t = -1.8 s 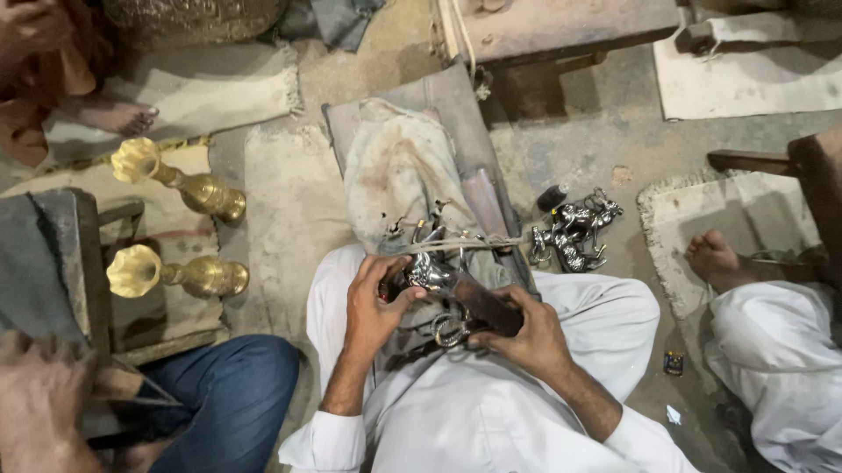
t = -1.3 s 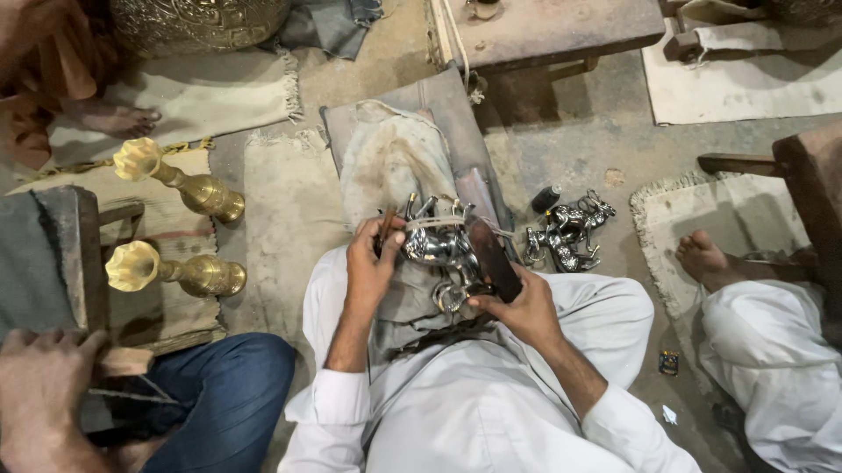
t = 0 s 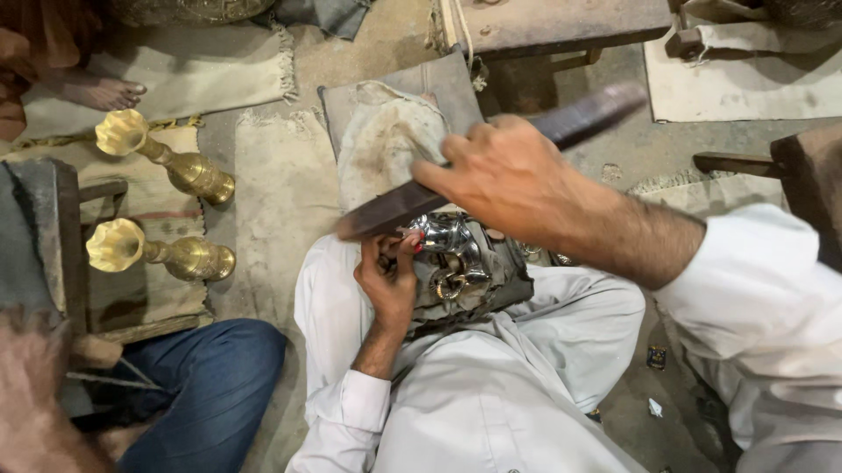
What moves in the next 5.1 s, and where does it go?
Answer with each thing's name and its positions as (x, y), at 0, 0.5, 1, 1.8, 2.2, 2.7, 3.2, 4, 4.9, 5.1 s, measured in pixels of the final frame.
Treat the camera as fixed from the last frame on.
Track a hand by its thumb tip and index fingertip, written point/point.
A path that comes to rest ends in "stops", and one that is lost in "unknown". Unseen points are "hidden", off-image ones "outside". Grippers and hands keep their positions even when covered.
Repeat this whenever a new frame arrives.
dark wooden striking stick: (493, 163) (510, 134) (522, 165) (562, 176) (602, 195) (560, 176) (572, 182) (590, 199) (564, 231) (548, 241)
small brown chisel: (389, 236) (386, 232) (401, 237) (424, 232) (420, 236) hidden hidden hidden (379, 227) (400, 225)
left hand: (409, 235)/(399, 228) (410, 235)/(393, 224) (421, 239)/(408, 233) (427, 243)/(432, 233) (423, 246)/(425, 225) (422, 243)/(414, 234) (414, 256)/(412, 241) (419, 258)/(422, 243) (411, 244)/(394, 223) (428, 241)/(411, 226)
right hand: (459, 182)/(434, 161) (465, 164)/(423, 128) (502, 188)/(480, 159) (550, 184)/(540, 157) (571, 199)/(558, 183) (525, 183)/(504, 169) (525, 196)/(512, 187) (550, 204)/(532, 195) (549, 260)/(546, 223) (536, 272)/(526, 244)

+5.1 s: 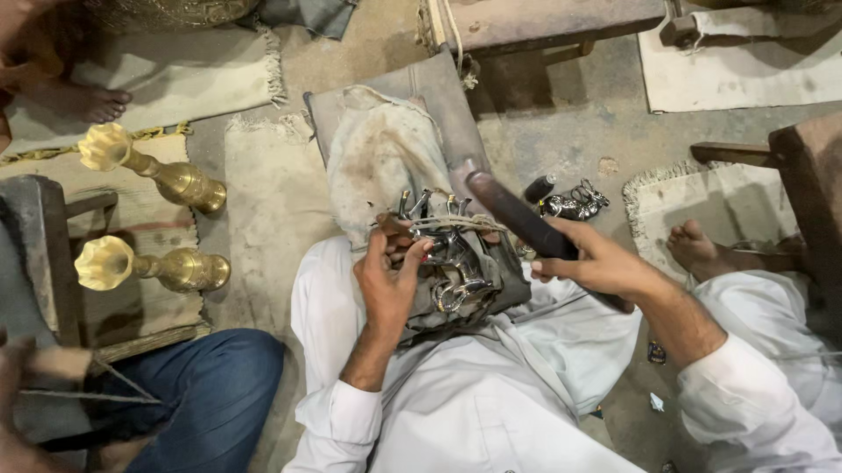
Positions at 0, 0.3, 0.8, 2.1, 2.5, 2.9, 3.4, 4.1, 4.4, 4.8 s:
dark wooden striking stick: (546, 238) (495, 214) (546, 161) (559, 165) (561, 179) (592, 214) (582, 246) (583, 201) (561, 171) (529, 165)
small brown chisel: (396, 227) (395, 236) (426, 225) (417, 229) (444, 222) (467, 232) (461, 230) (444, 221) (427, 224) (410, 249)
left hand: (424, 242)/(407, 228) (423, 242)/(402, 240) (442, 239)/(434, 215) (436, 243)/(420, 230) (447, 243)/(444, 217) (458, 256)/(473, 224) (455, 255)/(468, 223) (447, 242)/(443, 209) (437, 246)/(426, 225) (430, 249)/(417, 243)
right hand: (534, 271)/(524, 241) (499, 240)/(500, 203) (546, 177)/(516, 141) (543, 172)/(510, 159) (574, 205)/(560, 168) (595, 234)/(595, 200) (590, 267)/(589, 234) (580, 217)/(567, 177) (554, 191)/(528, 157) (513, 170)/(479, 159)

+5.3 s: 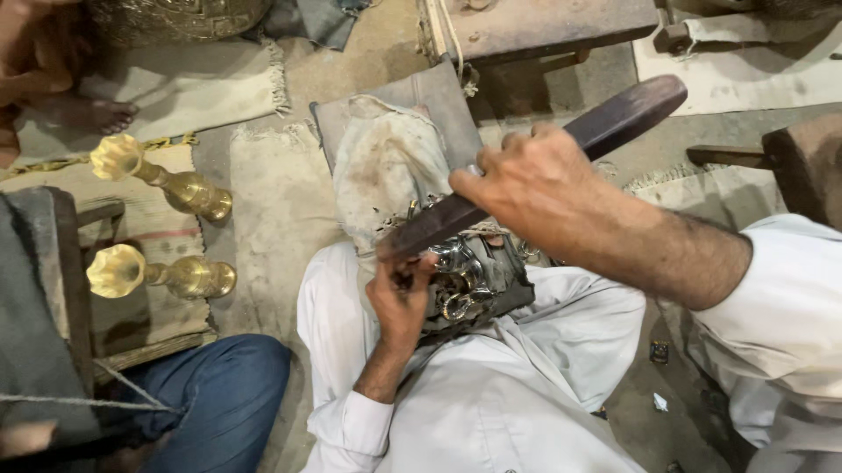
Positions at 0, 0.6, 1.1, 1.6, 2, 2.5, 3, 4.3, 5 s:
dark wooden striking stick: (533, 168) (522, 147) (549, 140) (564, 163) (584, 230) (574, 229) (570, 188) (488, 259) (482, 264)
small brown chisel: (401, 267) (406, 235) (428, 214) (454, 217) (479, 233) (473, 225) (443, 217) (367, 248) (413, 234)
shiny silver animal figurine: (454, 258) (454, 258) (454, 258) (454, 258) (454, 258) (454, 258) (454, 258) (435, 271) (454, 276)
left hand: (431, 256)/(410, 249) (431, 240)/(412, 234) (439, 238)/(425, 216) (455, 244)/(452, 210) (466, 259)/(480, 228) (460, 249)/(470, 218) (448, 243)/(441, 216) (395, 267)/(382, 250) (439, 248)/(425, 239)
right hand: (500, 191)/(482, 174) (489, 164)/(472, 150) (538, 157)/(506, 134) (578, 193)/(569, 159) (597, 251)/(592, 210) (587, 252)/(578, 209) (570, 205)/(551, 172) (472, 294)/(484, 255) (463, 304)/(479, 265)

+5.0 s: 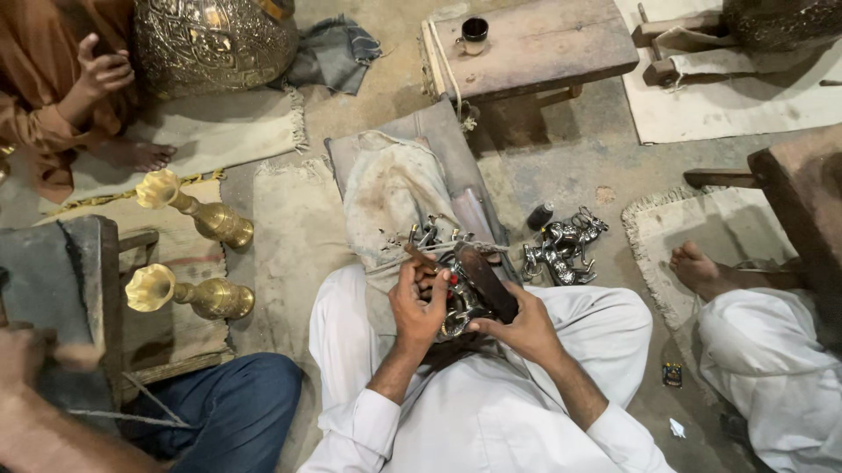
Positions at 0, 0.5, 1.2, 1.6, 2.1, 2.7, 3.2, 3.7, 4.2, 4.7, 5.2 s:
dark wooden striking stick: (489, 288) (528, 322) (564, 274) (586, 224) (548, 199) (506, 176) (526, 214) (547, 212) (571, 208) (590, 243) (583, 299)
small brown chisel: (421, 259) (390, 243) (473, 253) (462, 249) (452, 247) (424, 260) (413, 266) (428, 286) (447, 260) (481, 267) (495, 279)
left hand: (446, 272)/(433, 263) (411, 271)/(405, 248) (458, 280)/(470, 253) (457, 278)/(455, 253) (458, 273)/(448, 252) (445, 279)/(424, 272) (442, 281)/(420, 283) (447, 285)/(430, 273) (460, 280)/(444, 260) (473, 291)/(472, 267) (478, 303)/(488, 278)
right hand: (472, 326)/(486, 288) (508, 333)/(508, 318) (572, 301)/(572, 257) (568, 251)/(582, 224) (561, 226)/(550, 190) (514, 196)/(492, 154) (531, 236)/(502, 201) (535, 214)/(502, 203) (568, 226)/(545, 196) (589, 265)/(595, 234) (597, 329)/(599, 294)

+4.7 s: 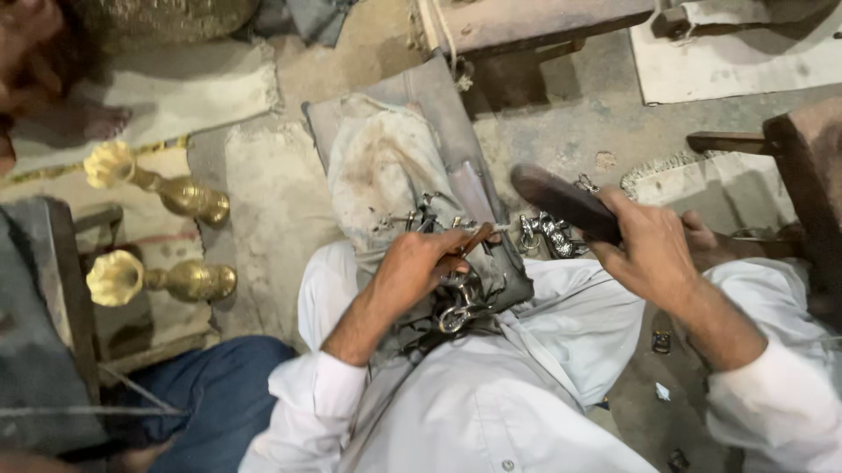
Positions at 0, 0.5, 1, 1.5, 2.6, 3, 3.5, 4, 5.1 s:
dark wooden striking stick: (589, 214) (578, 270) (545, 298) (495, 269) (575, 234) (538, 232) (496, 154) (562, 189) (590, 248)
small brown chisel: (475, 240) (490, 252) (408, 206) (387, 238) (454, 239) (390, 239) (390, 237) (435, 232) (461, 255)
shiny silver animal figurine: (455, 282) (455, 282) (455, 282) (440, 254) (444, 265) stops
left hand: (468, 266)/(466, 241) (472, 277)/(483, 252) (427, 241)/(419, 215) (410, 250)/(405, 225) (444, 262)/(451, 235) (419, 249)/(402, 244) (420, 247)/(403, 243) (441, 252)/(436, 228) (443, 274)/(458, 249)
right hand: (587, 237)/(595, 205) (591, 299)/(594, 265) (525, 323)/(534, 302) (477, 303)/(489, 291) (578, 246)/(576, 207) (545, 255)/(539, 215) (488, 161)/(464, 150) (562, 208)/(544, 170) (591, 259)/(579, 227)

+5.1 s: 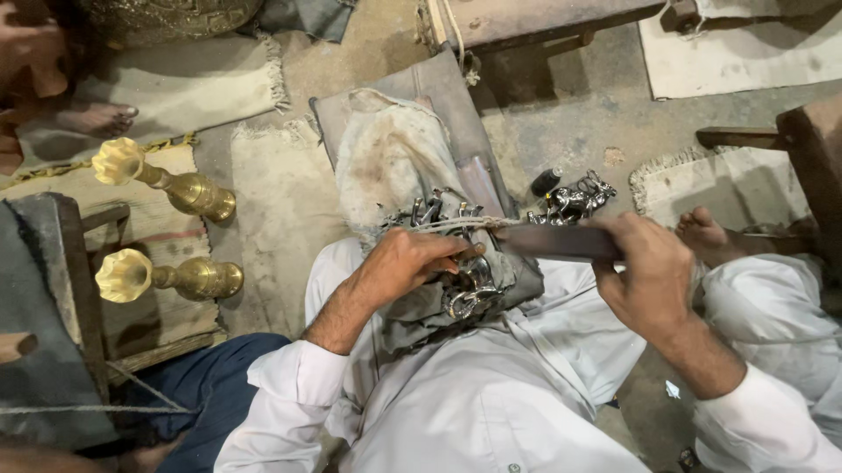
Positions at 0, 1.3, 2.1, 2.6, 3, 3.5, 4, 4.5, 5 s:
dark wooden striking stick: (599, 244) (570, 244) (586, 190) (597, 240) (594, 252) (571, 265) (572, 258) (568, 282) (567, 277)
small brown chisel: (468, 252) (413, 238) (439, 236) (458, 248) (475, 254) (463, 244) (465, 236) (489, 266) (426, 239)
left hand: (450, 271)/(465, 246) (435, 248)/(422, 235) (448, 253)/(438, 234) (459, 264)/(461, 239) (441, 272)/(471, 248) (456, 267)/(468, 239) (456, 260)/(468, 234) (456, 268)/(479, 261) (444, 254)/(434, 231)
right hand: (600, 255)/(588, 224) (573, 263)/(561, 224) (573, 192)/(548, 168) (597, 248)/(580, 220) (595, 268)/(597, 238) (588, 292)/(584, 254) (584, 283)/(582, 245) (578, 289)/(591, 267) (564, 300)/(568, 263)

